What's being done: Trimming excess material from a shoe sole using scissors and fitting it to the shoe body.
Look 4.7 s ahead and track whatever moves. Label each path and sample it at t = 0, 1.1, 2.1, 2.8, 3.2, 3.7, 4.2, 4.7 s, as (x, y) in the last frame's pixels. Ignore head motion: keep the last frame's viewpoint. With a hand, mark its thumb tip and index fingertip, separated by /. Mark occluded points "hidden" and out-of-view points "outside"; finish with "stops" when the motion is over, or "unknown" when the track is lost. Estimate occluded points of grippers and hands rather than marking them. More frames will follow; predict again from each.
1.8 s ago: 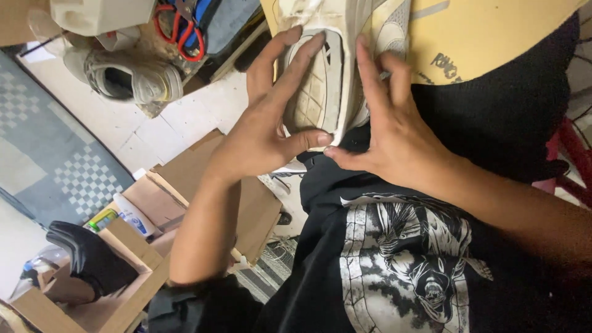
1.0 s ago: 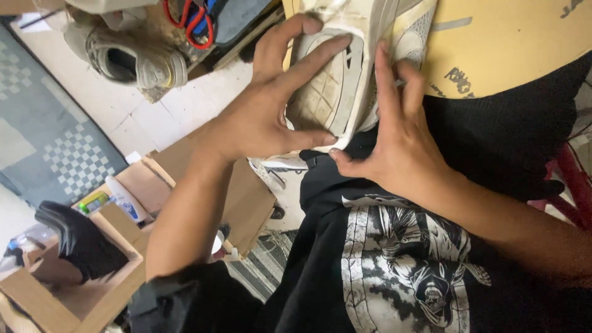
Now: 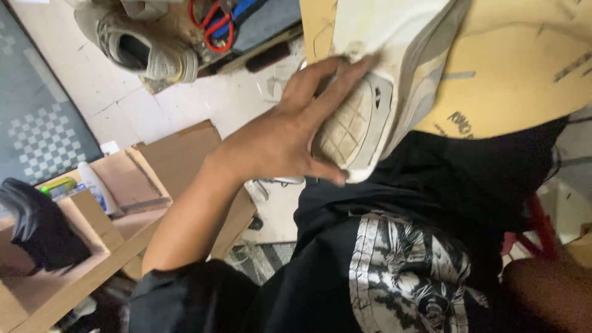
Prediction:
grey and white Air Max sneaker with stripped sole: (387, 56) (390, 48) (380, 65) (385, 66) (401, 51) (418, 58) (416, 64) (429, 78)
off-white lattice heel insert: (356, 125) (328, 132) (354, 129) (368, 132) (384, 119) (392, 143) (388, 143) (393, 154)
left hand: (352, 191)/(362, 67) (340, 127)/(342, 94) (335, 116)/(334, 75) (357, 118)/(360, 74) (386, 123)/(393, 79) (356, 114)/(351, 66) (361, 118)/(351, 75) (376, 128)/(365, 83)
right hand: (405, 212)/(409, 143) (360, 178)/(399, 101) (363, 185)/(403, 106) (352, 175)/(416, 98) (388, 161)/(429, 91) (404, 145)/(446, 84) (409, 130)/(456, 71) (394, 114)/(456, 58)

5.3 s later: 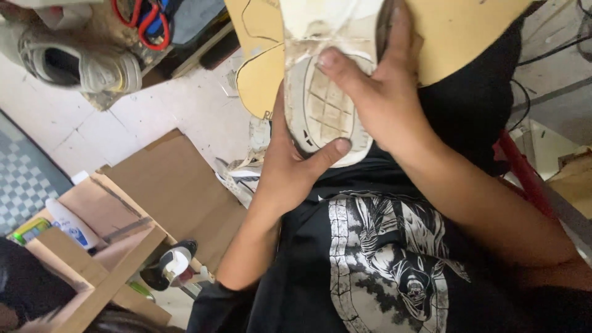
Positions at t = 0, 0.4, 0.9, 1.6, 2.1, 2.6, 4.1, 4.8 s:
grey and white Air Max sneaker with stripped sole: (333, 42) (328, 26) (328, 9) (297, 42) (268, 31) (297, 37) (353, 49) (365, 54)
off-white lattice heel insert: (327, 106) (325, 99) (318, 98) (297, 101) (280, 97) (265, 110) (255, 102) (241, 105)
left hand: (345, 140)/(291, 75) (342, 134)/(291, 67) (326, 137)/(279, 68) (306, 138)/(242, 76) (343, 158)/(278, 79) (312, 157)/(255, 91) (239, 122)/(239, 96) (218, 129)/(222, 97)
right hand: (325, 55)/outside (342, 74)/(394, 6) (431, 100)/(403, 120) (404, 99)/(392, 67) (372, 96)/(367, 73) (360, 107)/(386, 46) (348, 76)/(393, 11) (370, 75)/(393, 18)

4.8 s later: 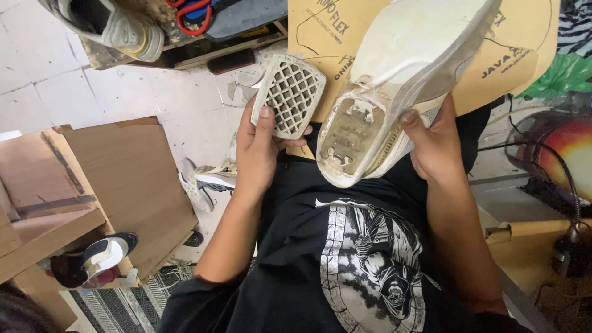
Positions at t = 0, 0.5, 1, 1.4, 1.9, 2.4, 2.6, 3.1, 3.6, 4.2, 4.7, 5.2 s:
grey and white Air Max sneaker with stripped sole: (407, 88) (405, 81) (410, 74) (411, 81) (398, 73) (264, 66) (234, 56) (245, 63) (154, 103) (172, 95) (349, 111) (376, 91)
off-white lattice heel insert: (289, 96) (300, 97) (336, 133) (441, 156) (492, 134) (484, 108) (463, 97) (443, 106) (442, 133) (439, 112) outside (501, 135)
left hand: (265, 108)/(270, 85) (272, 107)/(275, 85) (305, 131)/(311, 118) (336, 132)/(338, 104) (362, 160)/(336, 94) (242, 140)/(217, 102) (231, 137)/(212, 97) (239, 129)/(213, 105) (190, 162)/(154, 146) (205, 160)/(162, 142) (225, 137)/(260, 118) (293, 9)/(307, 46)
right hand: (402, 106)/(425, 73) (395, 103)/(432, 68) (418, 145)/(459, 93) (456, 171)/(467, 144) (511, 152)/(478, 106) (519, 126)/(479, 75) (527, 93)/(450, 63) (495, 113)/(436, 73) (445, 119)/(434, 93) (454, 129)/(440, 82) outside (507, 148)/(537, 109)

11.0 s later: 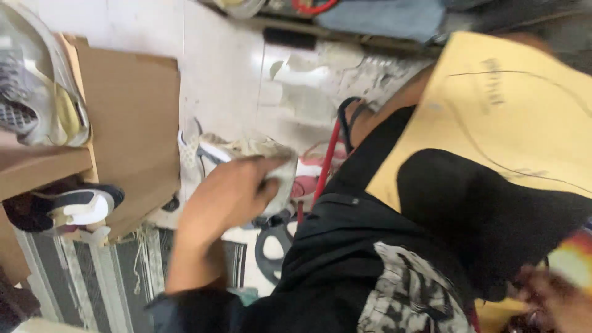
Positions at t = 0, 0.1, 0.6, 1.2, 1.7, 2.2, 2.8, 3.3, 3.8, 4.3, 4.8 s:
worn white outsole with lattice heel: (280, 185) (386, 199) outside (512, 208) outside (538, 203) (519, 196) (527, 210) (527, 225) (505, 253) (495, 250)
red-handled scissors: (314, 6) (314, 6) (314, 6) (314, 6) (314, 6) (337, 57) (364, 112) (410, 206) (477, 287) (486, 275) (479, 264)
left hand: (275, 183)/(289, 162) (350, 258)/(385, 225) unknown

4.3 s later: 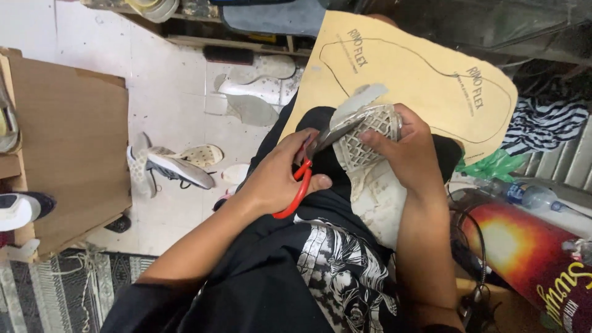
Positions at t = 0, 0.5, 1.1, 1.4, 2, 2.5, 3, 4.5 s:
worn white outsole with lattice heel: (377, 171) (372, 170) (371, 179) (369, 178) (356, 184) (352, 183) (348, 186) (351, 166)
red-handled scissors: (308, 159) (308, 157) (294, 165) (293, 167) (279, 174) (276, 172) (266, 173) (233, 134)
left hand: (333, 183)/(314, 132) (333, 172)/(314, 134) (326, 189)/(312, 132) (323, 182)/(307, 142) (316, 202)/(296, 146) (300, 206)/(286, 161) (289, 208)/(278, 148) (257, 147)/(243, 124)
right hand: (355, 134)/(370, 116) (355, 127)/(365, 114) (340, 159)/(353, 136) (337, 153)/(353, 132) (329, 175)/(343, 148) (321, 172)/(334, 149) (309, 176)/(322, 150) (325, 170)/(357, 131)

